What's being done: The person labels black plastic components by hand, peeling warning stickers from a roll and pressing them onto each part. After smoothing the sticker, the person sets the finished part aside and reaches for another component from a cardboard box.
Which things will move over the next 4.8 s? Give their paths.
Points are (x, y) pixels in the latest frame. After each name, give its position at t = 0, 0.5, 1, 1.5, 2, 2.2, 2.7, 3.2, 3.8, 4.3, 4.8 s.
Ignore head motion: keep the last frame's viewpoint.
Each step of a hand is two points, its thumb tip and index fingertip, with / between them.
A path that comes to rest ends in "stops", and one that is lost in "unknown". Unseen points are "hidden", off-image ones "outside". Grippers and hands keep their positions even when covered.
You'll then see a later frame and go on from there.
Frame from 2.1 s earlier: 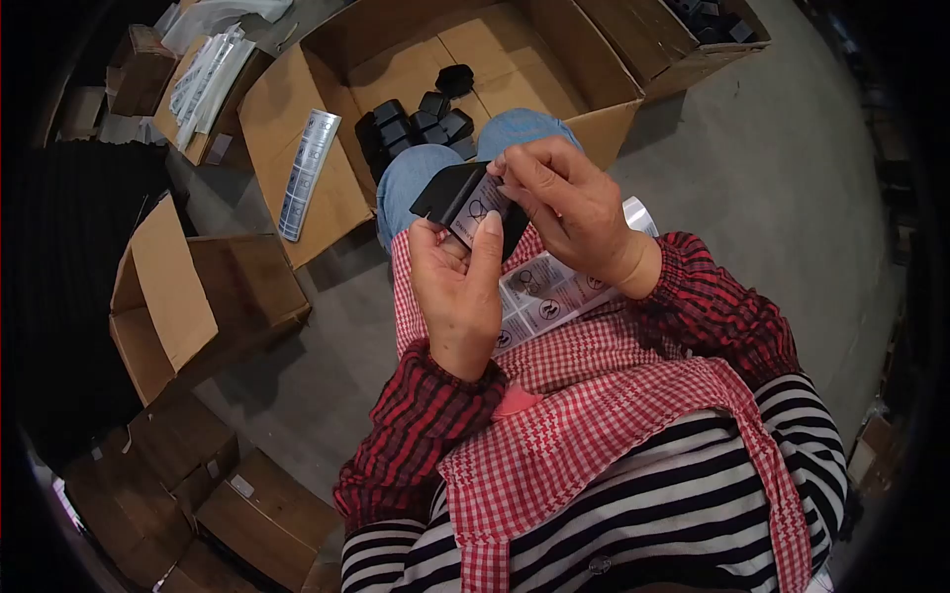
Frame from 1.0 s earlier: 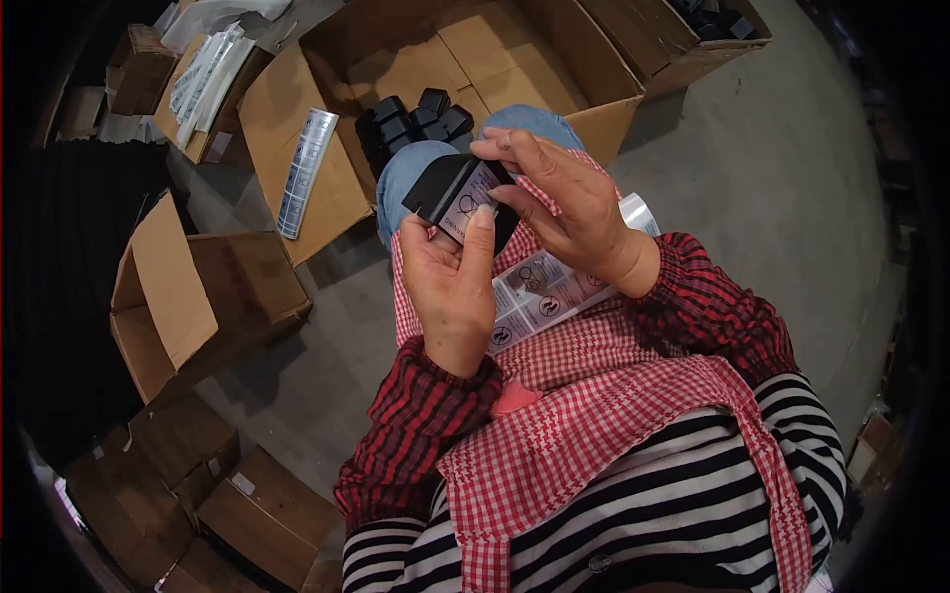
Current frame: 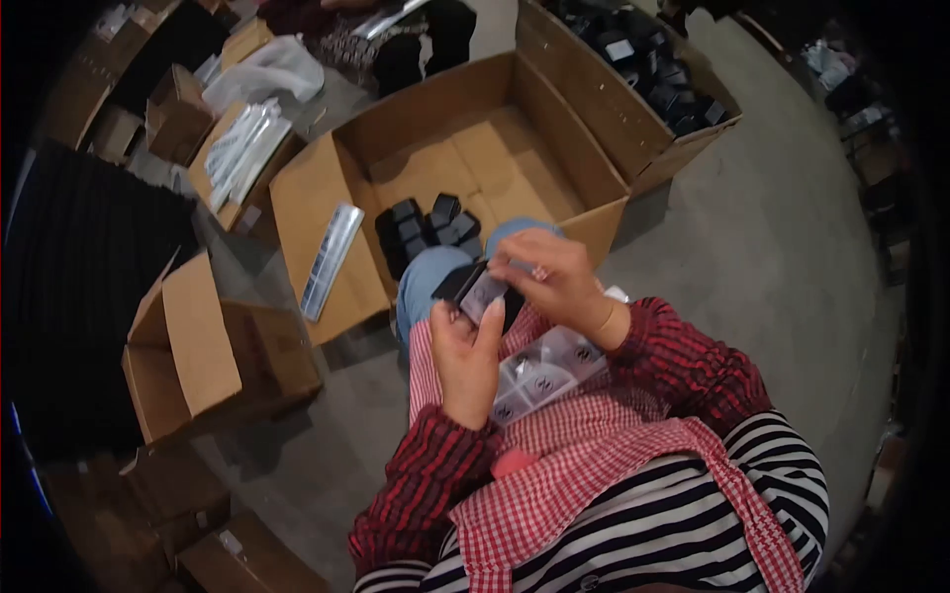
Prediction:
black plastic component: (475, 294) (477, 293) (496, 311) (489, 301) (519, 309) (513, 317) (510, 308) stops
silver warning sticker: (482, 295) (475, 301) (520, 295) (502, 292) (535, 263) (569, 196) (509, 305) stops
left hand: (495, 305)/(475, 292) (498, 307)/(475, 273) (482, 320)/(482, 302) (488, 311)/(492, 308) (523, 323)/(487, 276) (519, 335)/(459, 282) (510, 337)/(461, 286) (511, 338)/(457, 283) (512, 337)/(458, 284) stops
right hand: (502, 272)/(503, 256) (506, 311)/(493, 283) (550, 296)/(543, 259) (564, 257)/(568, 192) (554, 260)/(560, 223) (597, 201)/(608, 174) (540, 297)/(529, 271) (539, 299)/(534, 287) stops

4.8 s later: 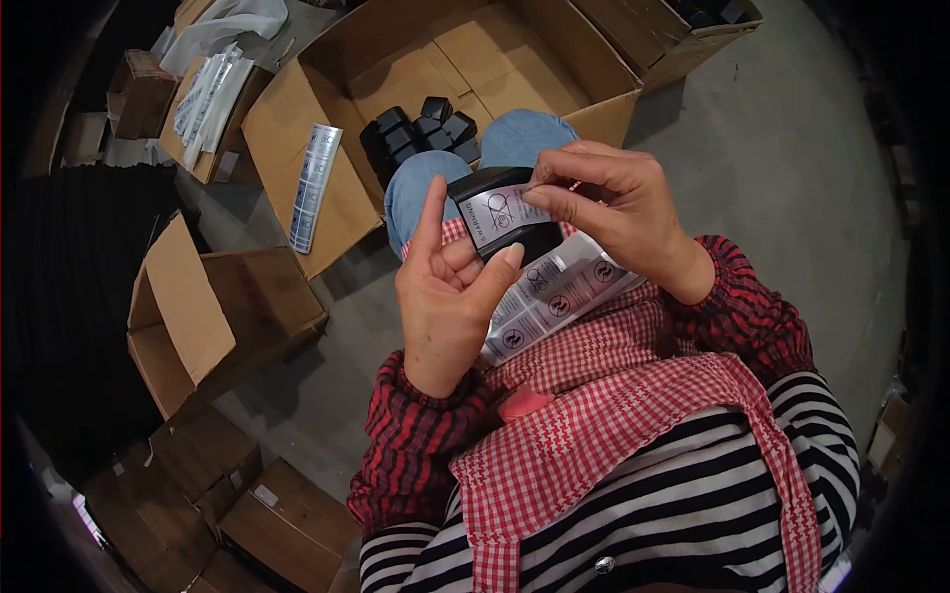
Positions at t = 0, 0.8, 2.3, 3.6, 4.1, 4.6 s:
black plastic component: (505, 215) (516, 203) (516, 197) hidden hidden hidden
black plastic component: (459, 127) (459, 127) (459, 127) (459, 127) (459, 127) (455, 83)
left hand: (518, 250)/(442, 187) (533, 253)/(458, 170) (530, 242)/(462, 164) (434, 153)/(418, 142) (431, 162)/(432, 156) (424, 157)/(425, 149)
right hand: (540, 196)/(537, 185) (542, 194)/(543, 138) (531, 161)/(502, 139) outside (499, 97)/(479, 87) (467, 90)/(454, 67)

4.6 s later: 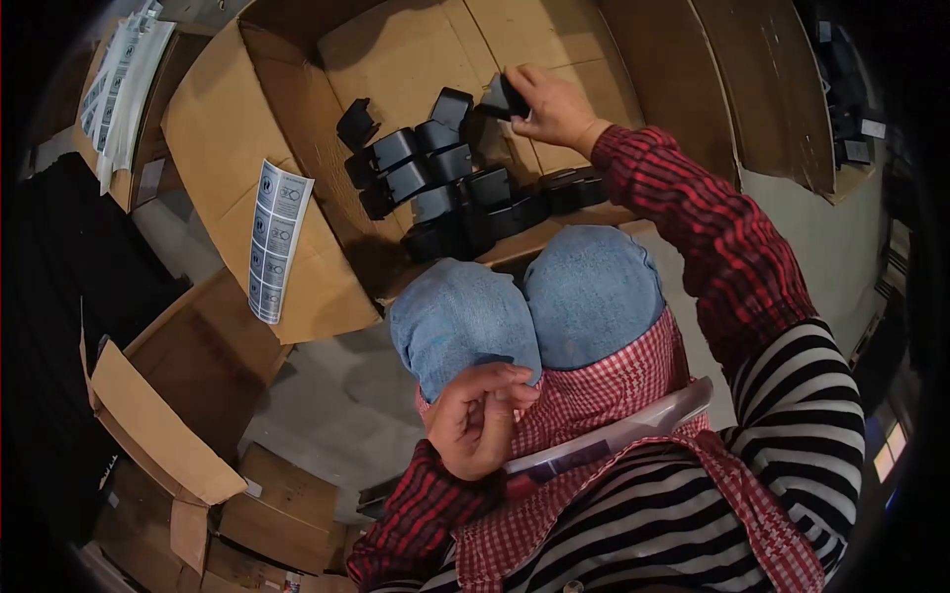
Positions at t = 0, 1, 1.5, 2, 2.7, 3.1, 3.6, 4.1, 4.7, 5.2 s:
black plastic component: (503, 98) (560, 502) (565, 499) (565, 499) (565, 499) (570, 495) (579, 566) stops
silver warning sticker: hidden (588, 536) (599, 524) (588, 527) (639, 574) (643, 592) (582, 581) stops
strip of warning stickers: (609, 442) (609, 442) (595, 452) (594, 455) (609, 462) (587, 451) stops
left hand: (500, 390)/(504, 376) (567, 540)/(564, 525) (582, 520)/(592, 512) (583, 509)/(580, 500) (567, 522)/(567, 512) (565, 495)/(558, 474) (578, 562)/(585, 540) stops
right hand: (520, 115)/(509, 71) (592, 490)/(589, 459) (630, 496)/(630, 494) (612, 514)/(610, 522) (666, 558)/(666, 565) (672, 555)/(681, 565) (610, 551)/(611, 549) stops

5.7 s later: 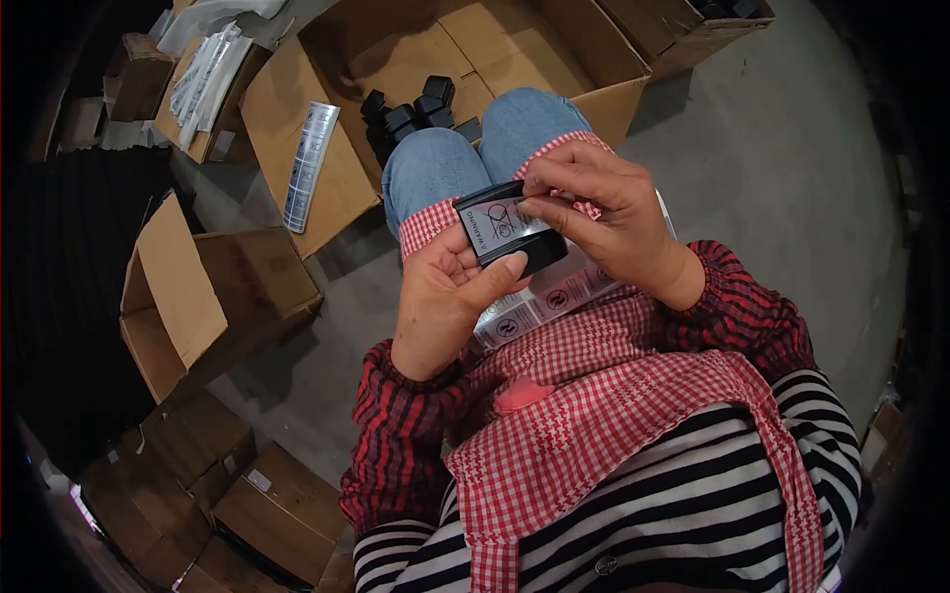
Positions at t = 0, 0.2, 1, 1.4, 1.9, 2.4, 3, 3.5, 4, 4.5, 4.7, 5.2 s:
black plastic component: (509, 230) (509, 231) (534, 213) (563, 145) outside hidden hidden hidden hidden hidden hidden hidden
silver warning sticker: (502, 222) (502, 221) (521, 208) (550, 140) outside hidden hidden hidden hidden hidden hidden hidden
black plastic component: (438, 90) (438, 90) (438, 90) (438, 90) (438, 90) (438, 90) (565, 88) (485, 98) (488, 217) stops
silver warning sticker: hidden hidden hidden hidden hidden hidden hidden (494, 289) (494, 289) (493, 283) (496, 283) (511, 298)
left hand: (520, 256)/(517, 221) (505, 230)/(520, 216) (518, 223)/(523, 207) (520, 198)/(514, 162) (424, 161)/(426, 152) (428, 162)/(426, 148) (432, 147)/(432, 137) (443, 172)/(448, 161) (500, 319)/(478, 270) (492, 297)/(485, 276) (474, 283)/(479, 258) (483, 292)/(485, 262)
right hand: (535, 205)/(526, 178) (535, 209)/(525, 177) (563, 160)/(542, 142) (569, 123)/(551, 99) outside (449, 86)/(421, 80) (556, 93)/(562, 83) (469, 90)/(456, 74) (520, 245)/(491, 211) (519, 294)/(494, 267) (516, 282)/(504, 269) (536, 301)/(521, 281)

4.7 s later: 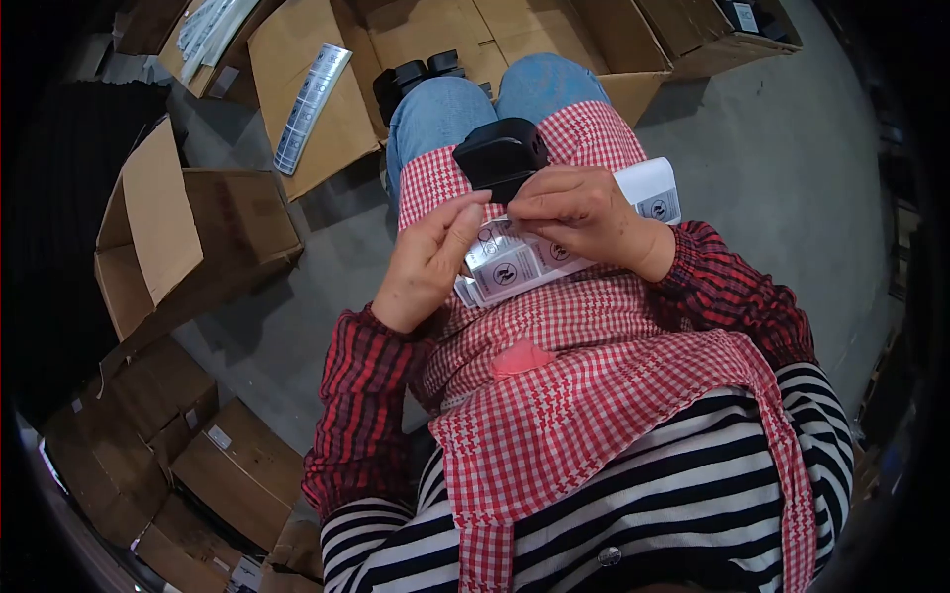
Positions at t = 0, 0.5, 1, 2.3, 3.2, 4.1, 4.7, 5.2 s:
black plastic component: (500, 157) (500, 157) (500, 157) (518, 141) (523, 135) (524, 140) (522, 142) (516, 133)
silver warning sticker: (491, 242) (505, 259) (510, 300) (522, 145) (517, 146) (513, 150) (501, 156) (493, 161)
strip of warning stickers: (564, 237) (571, 242) (586, 246) (558, 234) stops
left hand: (481, 222)/(487, 201) (489, 233)/(493, 206) (512, 267)/(516, 237) (509, 166)/(509, 154) (523, 152)/(525, 124) stops
right hand: (524, 230)/(514, 212) (544, 251)/(533, 226) (567, 288)/(563, 283) (568, 128)/(559, 101) (563, 111)/(560, 82) (564, 119)/(565, 89) (568, 120)/(568, 90) (574, 145)/(575, 124)

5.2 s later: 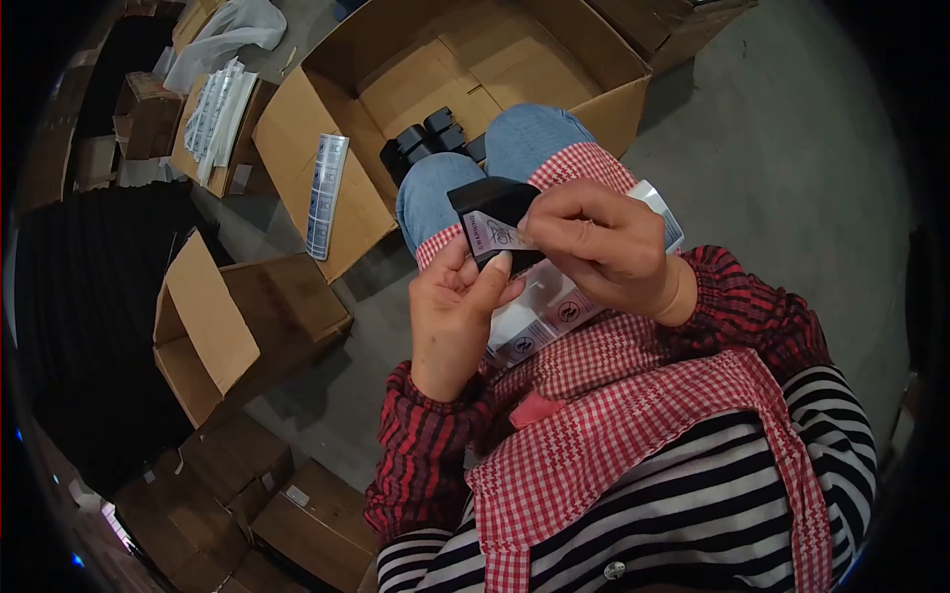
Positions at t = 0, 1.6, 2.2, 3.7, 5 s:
black plastic component: (497, 224) (512, 219) (509, 220) (486, 214) (513, 189)
silver warning sticker: (496, 234) (510, 210) (509, 211) (482, 210) (507, 186)
left hand: (505, 256)/(504, 224) (513, 246)/(508, 209) (512, 245)/(505, 207) (474, 232)/(482, 208) (490, 208)/(498, 180)
right hand: (542, 238)/(534, 226) (553, 195)/(542, 172) (549, 196)/(538, 173) (580, 130)/(578, 99) (551, 166)/(511, 130)

